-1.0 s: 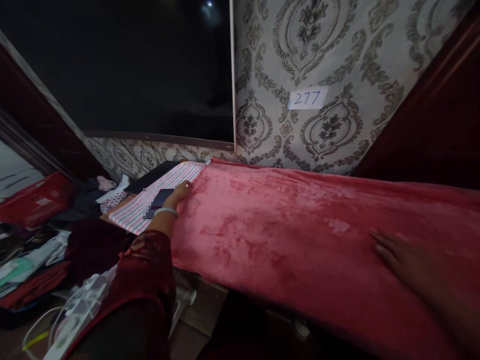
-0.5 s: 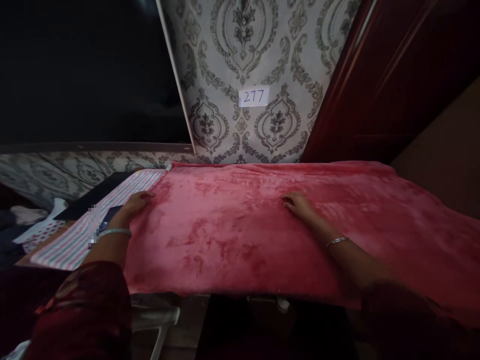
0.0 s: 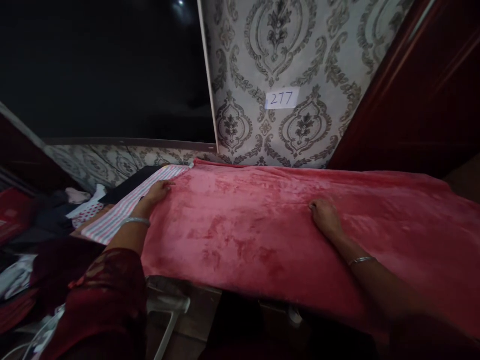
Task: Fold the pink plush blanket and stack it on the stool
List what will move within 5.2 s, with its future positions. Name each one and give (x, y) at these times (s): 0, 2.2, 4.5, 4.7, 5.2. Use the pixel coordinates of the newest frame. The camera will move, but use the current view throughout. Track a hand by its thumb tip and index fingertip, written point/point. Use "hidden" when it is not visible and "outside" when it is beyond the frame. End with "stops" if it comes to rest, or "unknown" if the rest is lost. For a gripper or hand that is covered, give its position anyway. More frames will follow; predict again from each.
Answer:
pink plush blanket: (300, 232) (316, 239) hidden (295, 225) (315, 229)

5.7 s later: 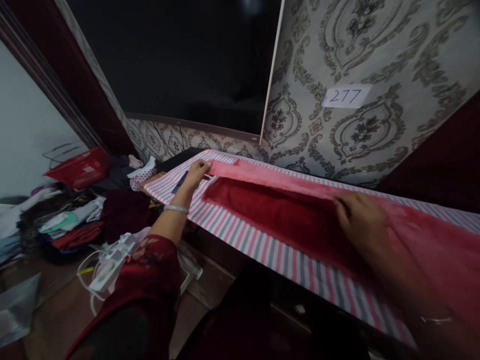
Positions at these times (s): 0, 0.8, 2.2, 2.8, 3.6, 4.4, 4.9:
pink plush blanket: (353, 230) (359, 234) (357, 231) (349, 241) (331, 231) (325, 230) (327, 229)
left hand: (210, 167)/(208, 172) (212, 192)/(209, 194) (214, 192)/(210, 191) (196, 207)/(196, 204) (231, 167)/(227, 169) (230, 176)/(224, 179) (212, 182)/(212, 179)
right hand: (330, 206)/(323, 203) (305, 236)/(299, 236) (302, 246)/(299, 237) (313, 266)/(296, 256) unknown

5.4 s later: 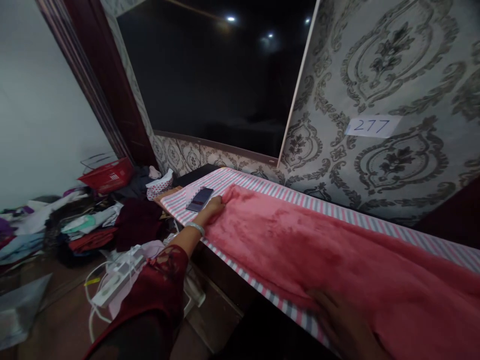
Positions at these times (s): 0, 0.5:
left hand: (223, 207)/(222, 204) (222, 212)/(212, 213)

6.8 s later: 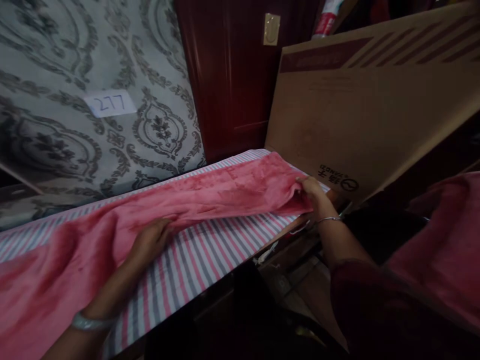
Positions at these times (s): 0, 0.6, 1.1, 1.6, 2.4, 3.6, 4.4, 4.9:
pink plush blanket: (139, 222) (135, 224) (143, 227) (160, 217) (177, 212) (186, 210) (182, 213) (198, 208)
left hand: (171, 228)/(175, 223) (164, 236)/(172, 227) (141, 255)/(144, 252) (171, 257)/(177, 245) (160, 249)/(168, 244) (155, 239)/(162, 233) (157, 245)/(161, 241) (193, 202)/(195, 205)
right hand: (293, 173)/(295, 174) (289, 208)/(289, 200) (302, 205)/(297, 202) unknown

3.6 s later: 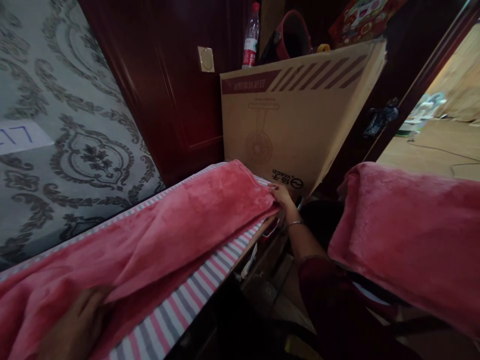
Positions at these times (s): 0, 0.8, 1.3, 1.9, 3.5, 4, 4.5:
pink plush blanket: (143, 252) (138, 258) (157, 245) (192, 235) (207, 216) stops
left hand: (100, 305)/(112, 292) (105, 312)/(112, 303) (150, 240)/(154, 242) (206, 182)/(207, 185) (216, 163)/(215, 164) (219, 165)/(216, 167) (220, 167)/(217, 168)
right hand: (268, 190)/(266, 186) (268, 193)/(271, 193) (272, 194)/(275, 195) (274, 196)/(276, 198) (263, 179)/(262, 177) (265, 179)/(264, 179) (266, 176)/(265, 179)

